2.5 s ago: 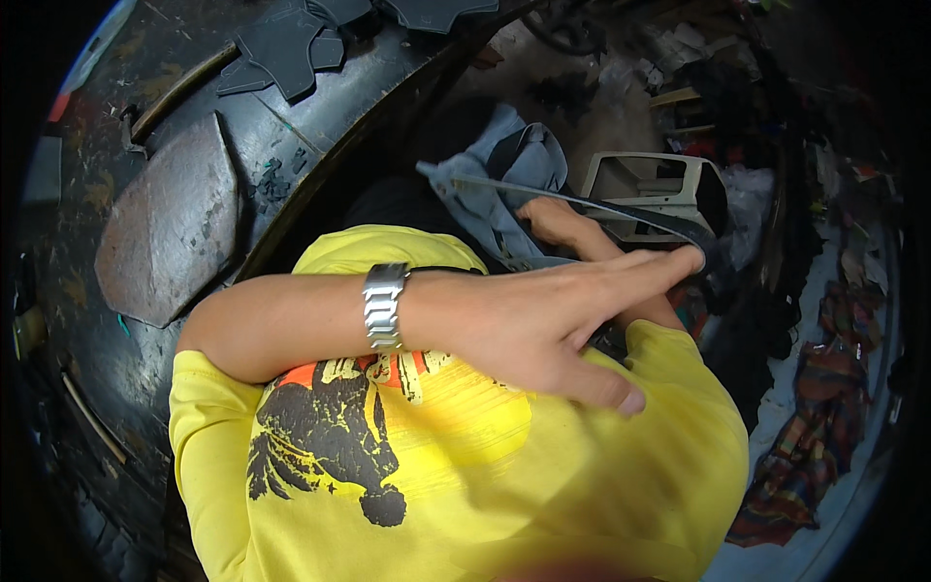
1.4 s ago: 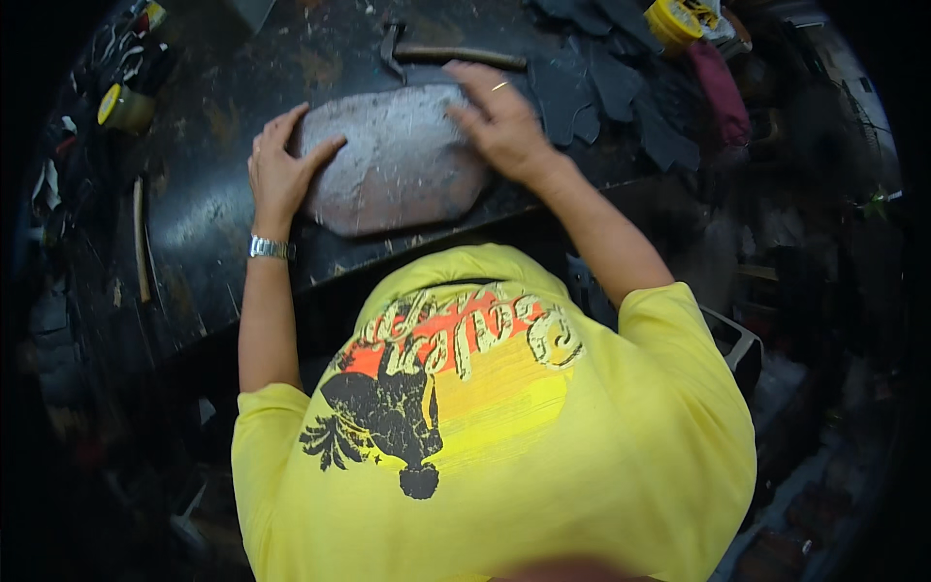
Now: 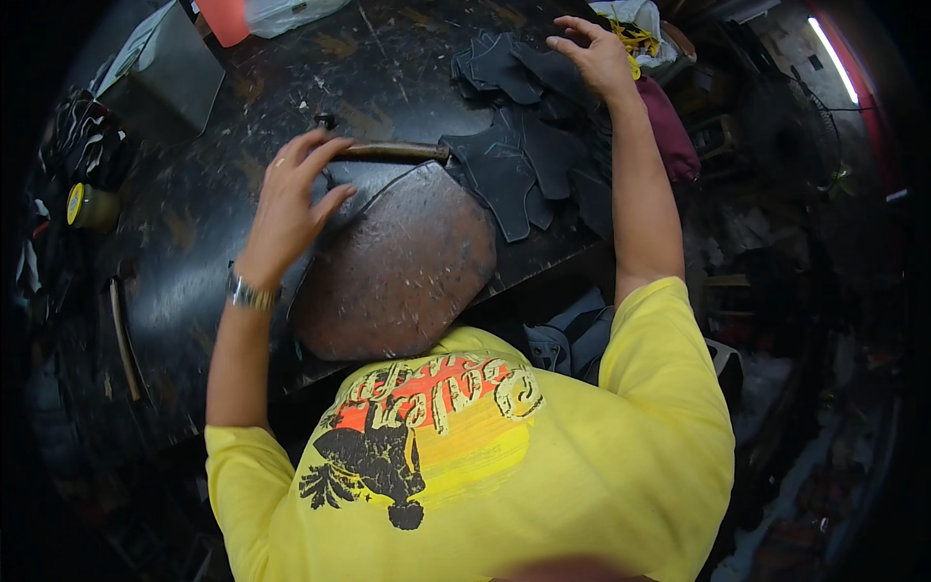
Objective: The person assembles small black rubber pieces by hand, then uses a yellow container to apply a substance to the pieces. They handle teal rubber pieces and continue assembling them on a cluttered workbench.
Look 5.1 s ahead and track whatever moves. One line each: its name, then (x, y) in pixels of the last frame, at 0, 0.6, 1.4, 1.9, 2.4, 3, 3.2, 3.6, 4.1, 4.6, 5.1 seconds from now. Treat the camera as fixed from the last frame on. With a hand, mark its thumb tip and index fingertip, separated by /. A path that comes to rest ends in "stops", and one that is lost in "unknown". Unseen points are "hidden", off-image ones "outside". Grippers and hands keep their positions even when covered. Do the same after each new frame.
claw hammer: (378, 150) (313, 129) (211, 250) stops
yellow glue jar: (626, 65) (607, 76) (310, 162) (324, 159) (323, 160) (345, 161) (345, 159) (350, 148) (378, 123) (401, 112) (397, 120)
yellow jar lid: (633, 64) (609, 56) (303, 159) (322, 151) (323, 156) (400, 98) (467, 56) (429, 96) (425, 82) stops
left hand: (345, 192)/(342, 150) (291, 148)/(292, 127) (368, 195)/(324, 129) (375, 199)/(329, 135) (370, 198)/(334, 141) (371, 196)/(324, 130) (374, 197)/(326, 129) (377, 185)/(327, 116) (404, 161)/(355, 97) (422, 154)/(374, 86) (450, 257)/(448, 194)
right hand: (550, 39)/(557, 22) (589, 61)/(624, 37) (306, 206)/(285, 144) (321, 192)/(298, 136) (319, 198)/(291, 155) (417, 63)/(393, 58) (512, 19)/(465, 11) (446, 54)/(426, 54) (461, 121)/(465, 93) (495, 202)/(502, 155) (508, 204)/(509, 156)

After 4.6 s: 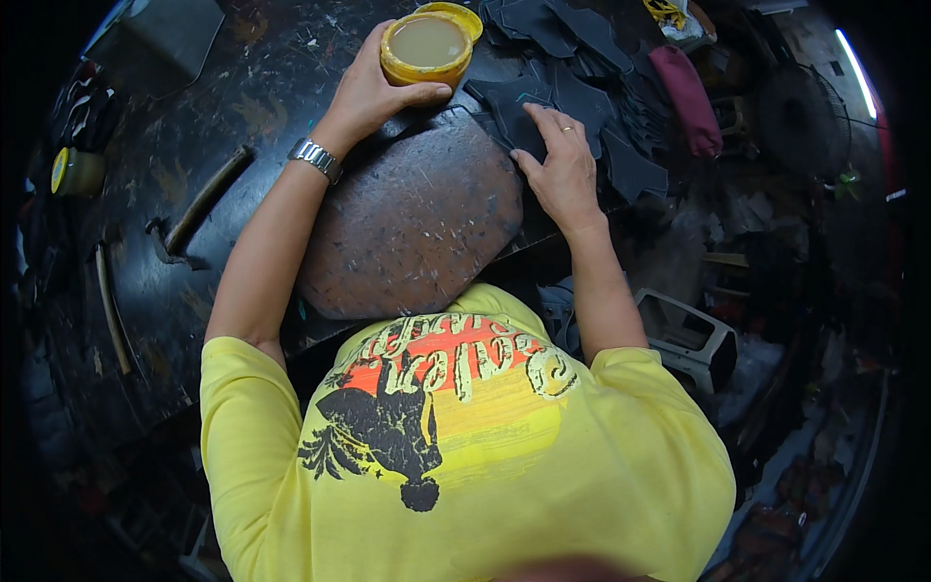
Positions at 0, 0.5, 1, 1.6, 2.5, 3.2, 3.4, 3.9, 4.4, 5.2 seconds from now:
stack of teal and black pieces: (545, 113) (545, 113) (545, 113) (553, 130) (576, 113) (578, 124) (558, 133) (410, 177) (405, 218) (399, 224)
left hand: (445, 99)/(394, 26) (477, 209)/(477, 141) (515, 159)/(526, 96) (518, 146)/(504, 92) (560, 103)/(541, 57) (577, 123)/(528, 87) (555, 131)/(512, 94) (384, 203)/(395, 174) (390, 257)/(358, 194) (413, 251)/(340, 177)
right hand: (519, 155)/(530, 106) (533, 158)/(538, 108) (612, 176)/(642, 139) (609, 170)/(650, 143) (578, 169)/(593, 140) (587, 170)/(599, 136) (586, 171)/(596, 134) (587, 175)/(634, 148) (436, 244)/(448, 180) (406, 245)/(405, 154)

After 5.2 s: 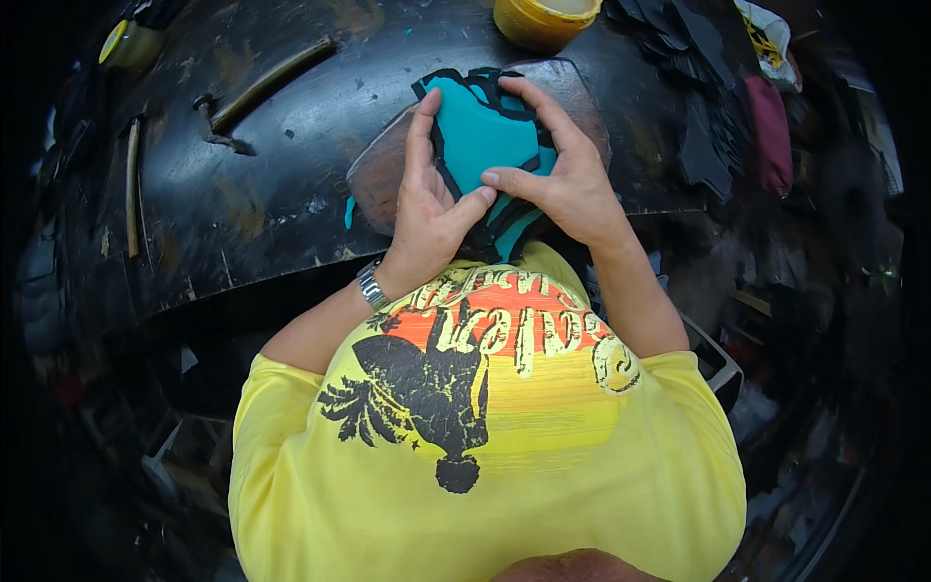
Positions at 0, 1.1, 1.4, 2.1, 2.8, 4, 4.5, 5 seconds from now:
yellow glue jar: (544, 16) (544, 16) (544, 16) (544, 16) (544, 16) (653, 71) stops
yellow jar lid: outside outside outside outside outside outside outside (724, 120)
stack of teal and black pieces: (487, 153) (458, 161) (458, 160) (469, 124) (495, 143) (500, 111) (493, 125) (477, 111)
teal piece with black edging: hidden hidden hidden hidden hidden (493, 111) (486, 124) (471, 108)
left hand: (494, 185)/(434, 89) (443, 149)/(409, 96) (441, 152)/(411, 101) (461, 150)/(384, 34) (460, 185)/(493, 78) (511, 154)/(472, 60) (495, 160)/(453, 56) (480, 135)/(454, 53)
right hand: (487, 177)/(508, 88) (451, 169)/(470, 100) (455, 173)/(473, 108) (514, 159)/(459, 84) (527, 191)/(535, 104) (632, 71)/(713, 33) outside (717, 127)/(729, 111)

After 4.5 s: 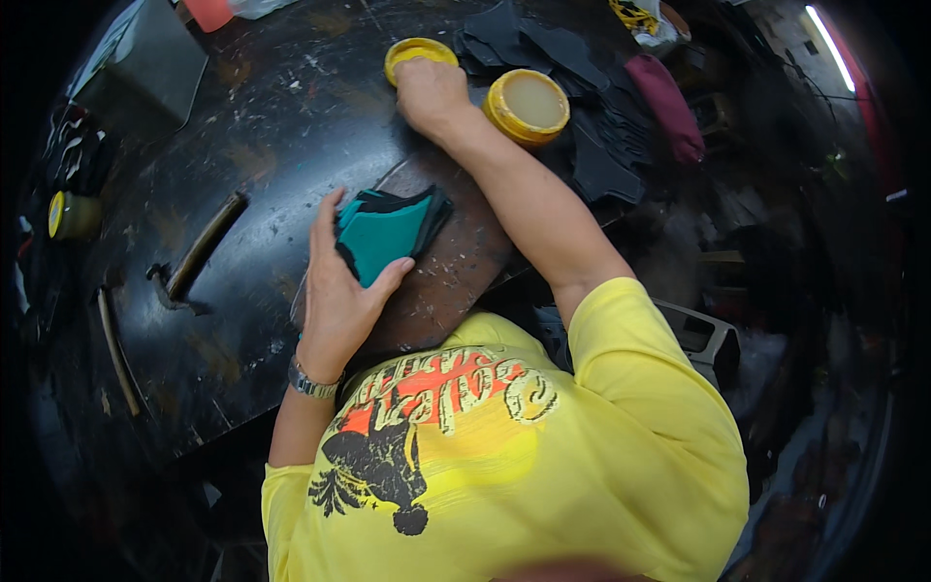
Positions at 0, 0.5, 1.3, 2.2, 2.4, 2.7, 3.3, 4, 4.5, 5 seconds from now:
yellow jar lid: (420, 61) (607, 119) stops
stack of teal and black pieces: (388, 233) (371, 226) (380, 234) (373, 241) (374, 241) (376, 240) (373, 241) (374, 238) (375, 248) (375, 248)
teal piece with black edging: (383, 234) (365, 226) (374, 233) (368, 239) (369, 239) (369, 238) (368, 239) (367, 236) (338, 180) (427, 76)
left hand: (402, 261)/(335, 184) (381, 245)/(335, 181) (371, 227)/(350, 190) (369, 226)/(358, 191) (369, 226)/(358, 191) (370, 226)/(351, 185) (371, 225)/(354, 189) (367, 223)/(350, 192) (312, 132)/(318, 123) (408, 54)/(415, 47)
right hand: (404, 83)/(405, 79) (604, 129)/(610, 107) (543, 132)/(558, 99) (400, 244)/(402, 185) (406, 295)/(392, 231) (411, 219)/(407, 171) (428, 240)/(404, 194) (425, 293)/(404, 253) (548, 177)/(532, 160) (547, 93)/(542, 86)

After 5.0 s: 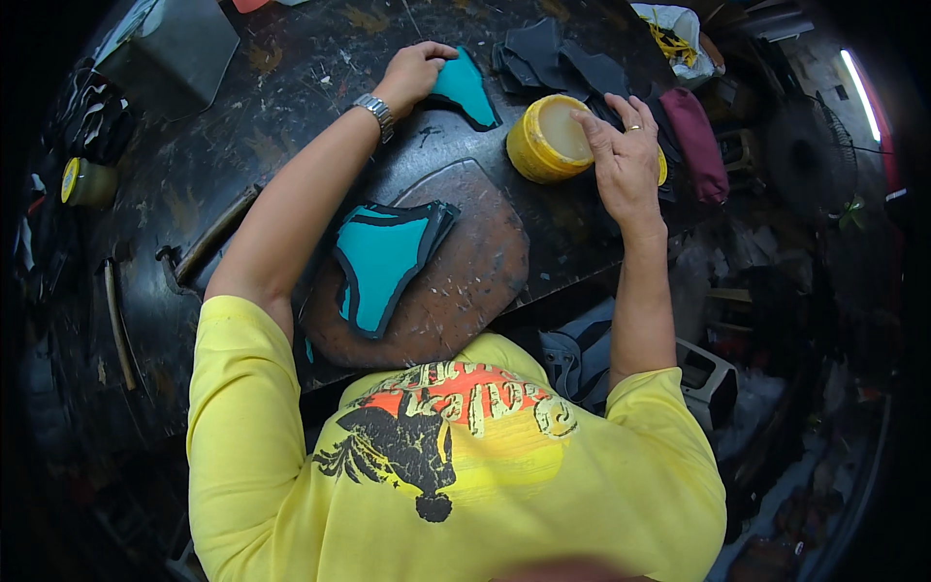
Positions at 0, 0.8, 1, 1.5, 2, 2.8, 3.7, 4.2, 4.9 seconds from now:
teal piece with black edging: (386, 262) (393, 253) (391, 254) (387, 258) (384, 262) (455, 108) stops
left hand: (447, 61)/(454, 54) (389, 243)/(389, 206) (388, 241)/(385, 195) (389, 240)/(382, 197) (383, 224)/(377, 203) (438, 75)/(430, 59) (388, 235)/(392, 201) (388, 234)/(390, 196) (381, 212)/(375, 197)
right hand: (585, 123)/(579, 113) (472, 234)/(459, 203) (440, 240)/(437, 195) (442, 269)/(437, 210) (428, 326)/(411, 281) (600, 146)/(591, 129) (444, 239)/(432, 207) (419, 313)/(403, 275) (440, 304)/(425, 258)

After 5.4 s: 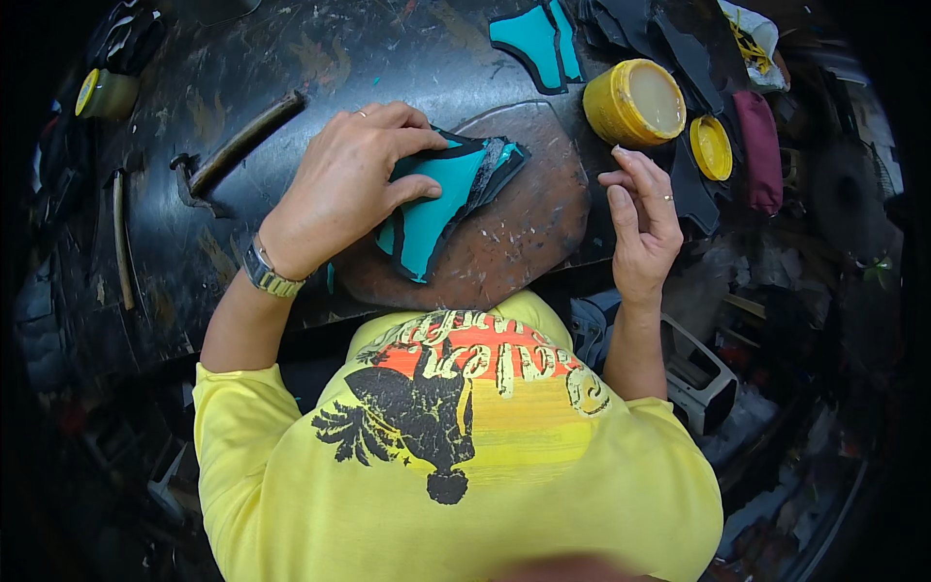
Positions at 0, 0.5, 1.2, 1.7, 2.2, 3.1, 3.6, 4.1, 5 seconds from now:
teal piece with black edging: (435, 196) (454, 60) (511, 44) (526, 43) stops
teal piece with black edging: hidden (437, 185) (437, 185) (437, 185) (441, 186) (438, 187) (430, 199) (433, 202) (504, 50)
left hand: (424, 182)/(432, 144) (414, 33)/(421, 38) (494, 15)/(481, 13) (462, 124)/(462, 91) (446, 175)/(450, 126) (443, 169)/(448, 123) (421, 115)/(416, 96) (415, 193)/(406, 155) (486, 27)/(470, 17)
right hand: (610, 188)/(617, 155) (644, 173)/(658, 137) (701, 129)/(694, 109) (682, 111)/(704, 88) (530, 187)/(535, 154) (482, 201)/(505, 136) (575, 204)/(581, 154) (525, 215)/(534, 159) (617, 174)/(618, 151)

